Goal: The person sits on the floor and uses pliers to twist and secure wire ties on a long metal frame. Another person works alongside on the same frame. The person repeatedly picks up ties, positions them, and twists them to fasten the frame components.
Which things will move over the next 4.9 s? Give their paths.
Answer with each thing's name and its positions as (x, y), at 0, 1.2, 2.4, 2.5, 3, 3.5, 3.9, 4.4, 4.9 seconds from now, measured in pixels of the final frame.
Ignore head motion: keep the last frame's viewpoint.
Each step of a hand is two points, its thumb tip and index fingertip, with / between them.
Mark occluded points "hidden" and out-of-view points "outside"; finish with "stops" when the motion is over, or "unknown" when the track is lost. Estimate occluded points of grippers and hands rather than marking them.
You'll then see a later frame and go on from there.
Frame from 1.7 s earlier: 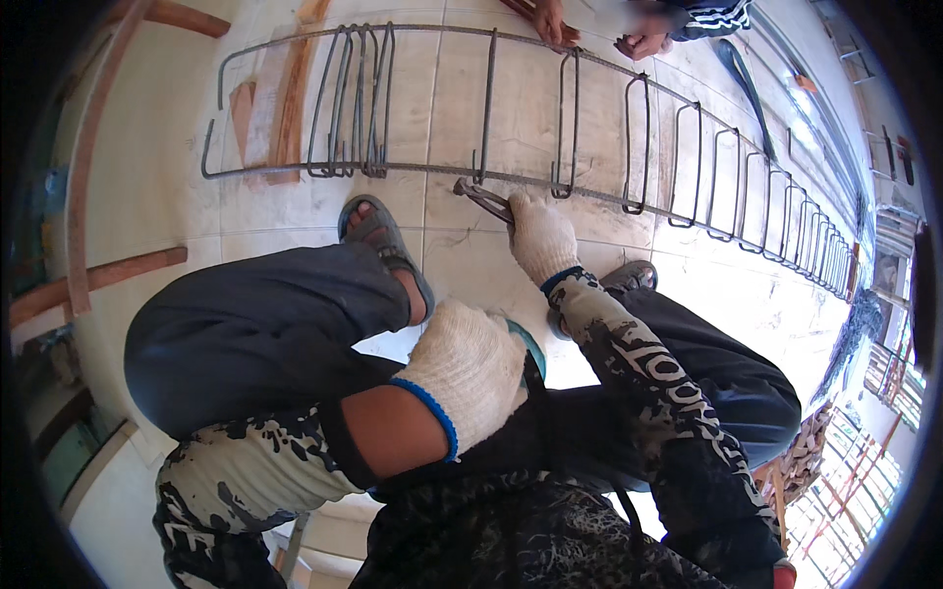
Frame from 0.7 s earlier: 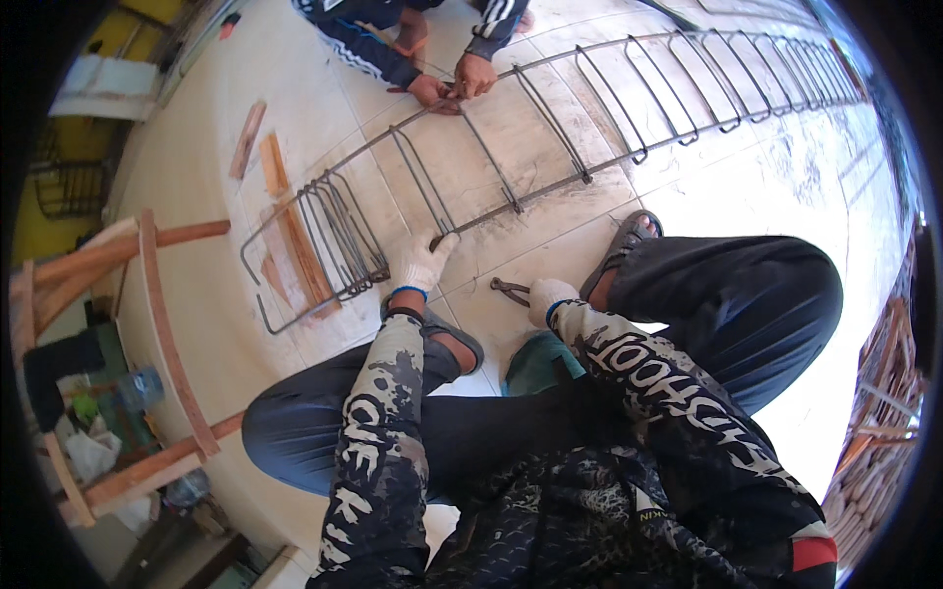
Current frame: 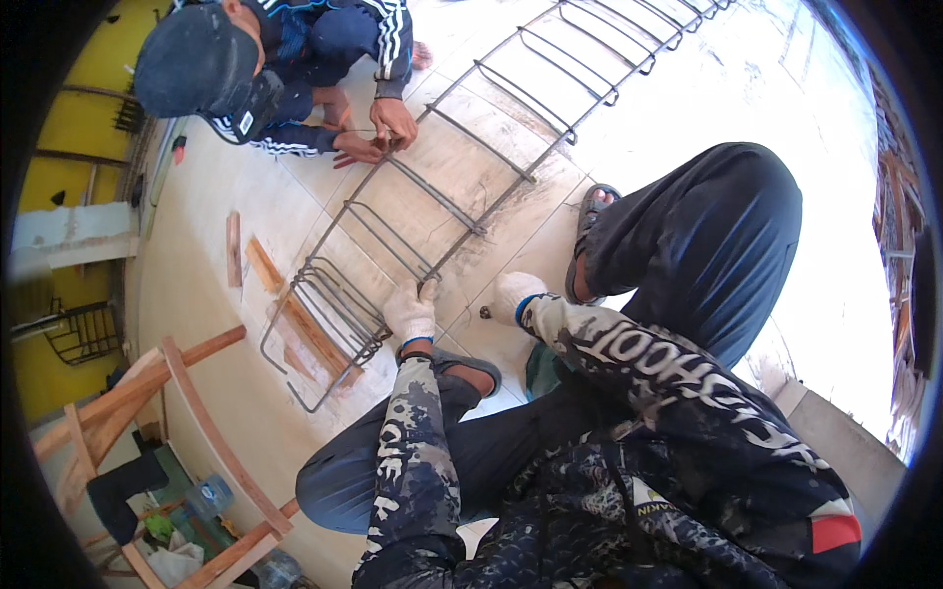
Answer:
green-handled pliers: (491, 312) hidden (522, 313) stops
thin tie wire: hidden hidden (774, 208) (743, 115) (308, 185) (372, 262) (344, 265) (386, 302) (356, 301)
left hand: (436, 278)/(416, 290) (420, 278)/(401, 284) (439, 269)/(413, 271) (444, 260)/(406, 256) (340, 253)/(364, 255) (311, 271)/(330, 252) (339, 279)/(357, 261) (322, 264)/(352, 264) (278, 288)/(311, 286)
right hand: (500, 309)/(503, 301) (720, 319)/(722, 319) (778, 199)/(777, 201) (753, 111)/(752, 115) (306, 113)/(319, 116) (397, 237)/(404, 238) (398, 290)/(415, 288) (412, 297)/(426, 304) (387, 295)/(394, 293)

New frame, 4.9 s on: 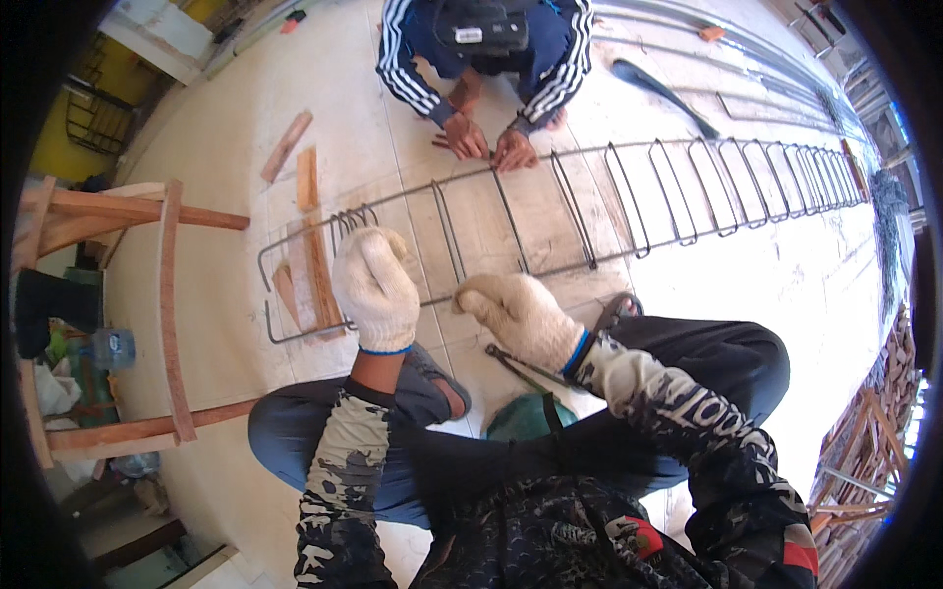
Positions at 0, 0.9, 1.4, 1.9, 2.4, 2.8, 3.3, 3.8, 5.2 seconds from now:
thin tie wire: (430, 287) (431, 270) (425, 279) (424, 288) (409, 286) (452, 291) (458, 285) (484, 292) (461, 322)
left hand: (370, 230)/(392, 246) (362, 219)/(379, 235) (332, 222)/(352, 225) (325, 220)/(346, 214) (316, 227)/(336, 216) (397, 256)/(406, 269) (336, 251)/(344, 266) (460, 267)/(483, 282) (407, 264)/(425, 298)
right hand: (462, 301)/(460, 300) (484, 298)/(475, 301) (470, 310)/(473, 316) (473, 325)/(479, 349) (461, 322)/(462, 326) (474, 294)/(471, 285) (510, 291)/(493, 305) (485, 302)/(492, 316) (476, 339)/(481, 328)

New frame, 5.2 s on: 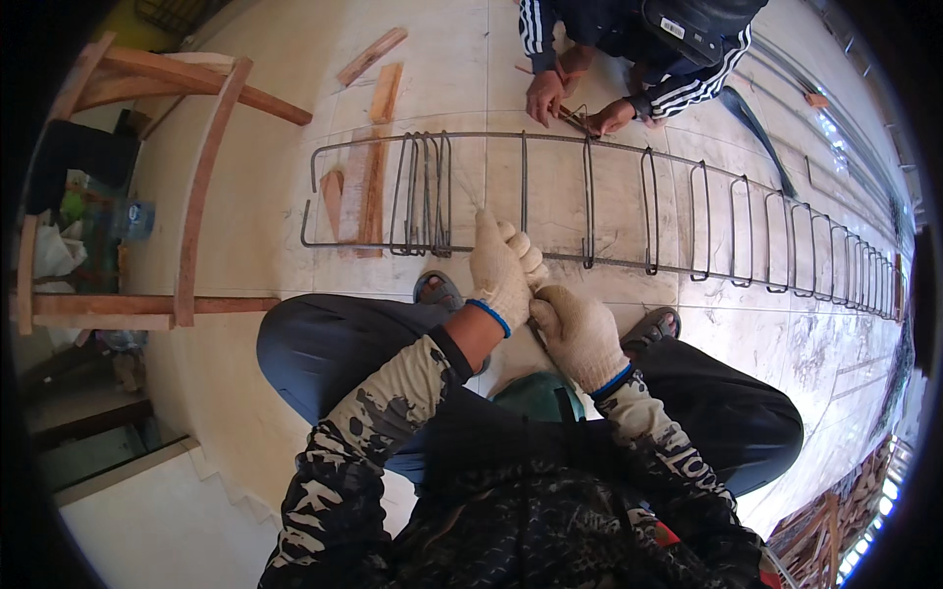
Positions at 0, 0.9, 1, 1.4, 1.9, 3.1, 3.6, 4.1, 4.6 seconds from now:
thin tie wire: (523, 283) (509, 291) (513, 279) (500, 277) (483, 312) (551, 289) (546, 284) (519, 283) (530, 276)
rectangular steel stirrup: (446, 191) (446, 191) (446, 191) (446, 191) (446, 191) (479, 191) stops
left hand: (484, 206)/(493, 247) (451, 216)/(463, 243) (447, 206)/(456, 232) (435, 210)/(423, 240) (445, 195)/(443, 231) (468, 213)/(457, 210) (470, 216)/(458, 212) (423, 212)/(380, 202) (420, 210)/(386, 200)
right hand: (534, 305)/(540, 296) (515, 311)/(518, 304) (523, 308)/(527, 305) (520, 299)/(522, 295) (487, 340)/(487, 339) (552, 309)/(534, 317) (548, 311)/(531, 318) (515, 298)/(497, 299) (524, 303)/(508, 309)

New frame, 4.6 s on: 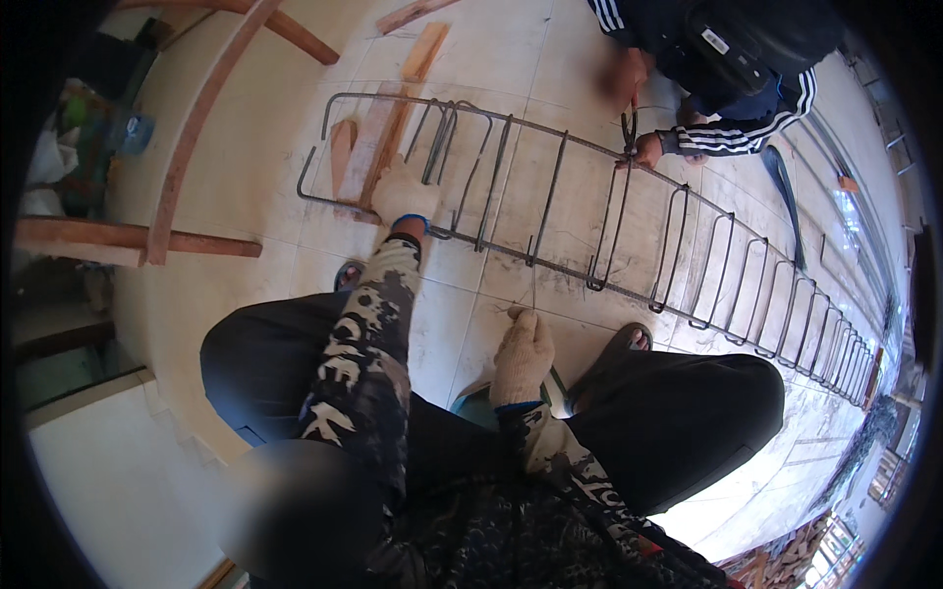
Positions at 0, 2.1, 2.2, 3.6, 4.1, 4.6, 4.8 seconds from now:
thin tie wire: (533, 286) (463, 242) (461, 234) (479, 250) (464, 239) stops
rectangular steel stirrup: (494, 183) (494, 183) (494, 183) (496, 174) (481, 169) stops
left hand: (426, 185)/(392, 165) (473, 351)/(471, 340) (471, 348)/(468, 337) (500, 172)/(505, 182) (481, 166)/(492, 173) stops
right hand: (521, 314)/(502, 315) (462, 262)/(456, 262) (454, 255)/(448, 254) (470, 255)/(483, 259) (456, 245)/(465, 245) stops

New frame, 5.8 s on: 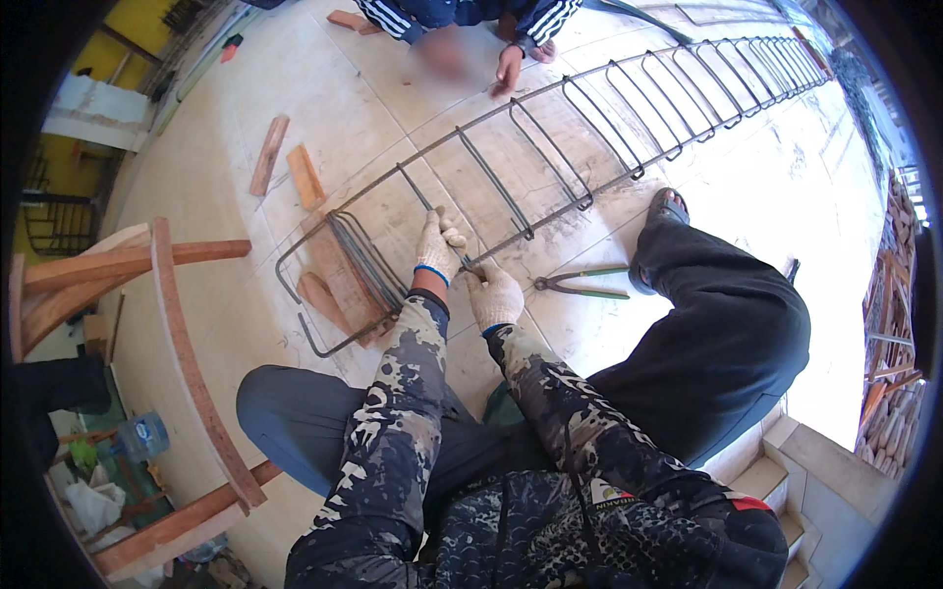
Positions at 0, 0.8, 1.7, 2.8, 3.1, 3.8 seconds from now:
thin tie wire: (473, 269) (484, 314) (470, 299) (464, 285) (471, 272) (458, 269)
left hand: (428, 210)/(441, 208) (437, 245)/(434, 257) (442, 258)/(426, 272) (451, 255)/(440, 255) (459, 256)/(451, 257) (453, 269)/(445, 271)
right hand: (470, 275)/(477, 272) (493, 339)/(492, 346) (476, 320)/(476, 325) (464, 300)/(465, 304) (474, 280)/(475, 281) (460, 241)/(461, 245)

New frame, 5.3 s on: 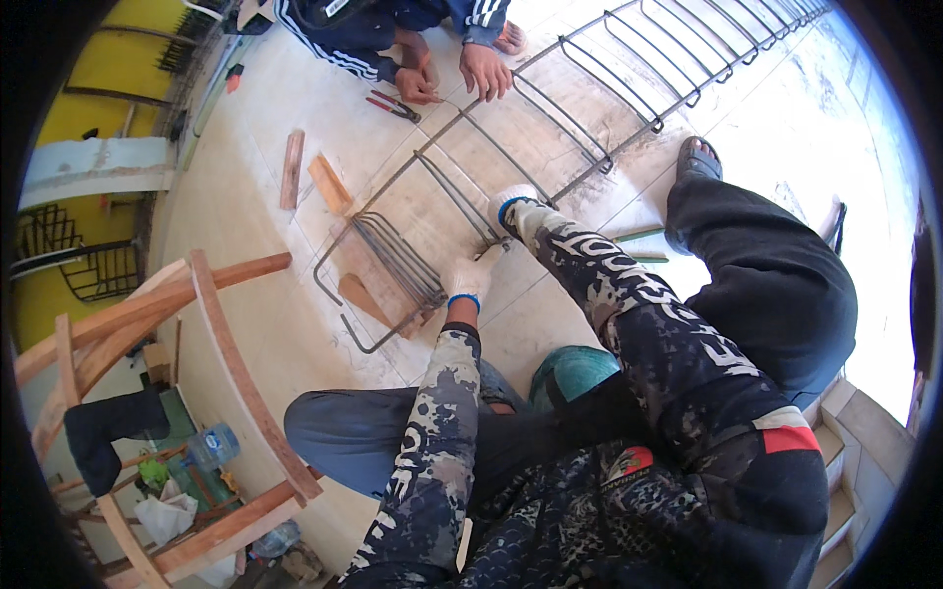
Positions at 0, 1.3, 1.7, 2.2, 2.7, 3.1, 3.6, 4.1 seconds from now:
thin tie wire: (498, 244) (494, 244) (498, 256) (500, 252) (499, 249) (500, 249) (495, 253) (478, 257)
right hand: (500, 225)/(499, 218) (501, 268)/(507, 266) (502, 269)/(502, 264) (511, 267)/(504, 257) (504, 255)/(504, 254) (500, 254)/(505, 252) (497, 250)/(505, 251) (468, 253)/(483, 249)

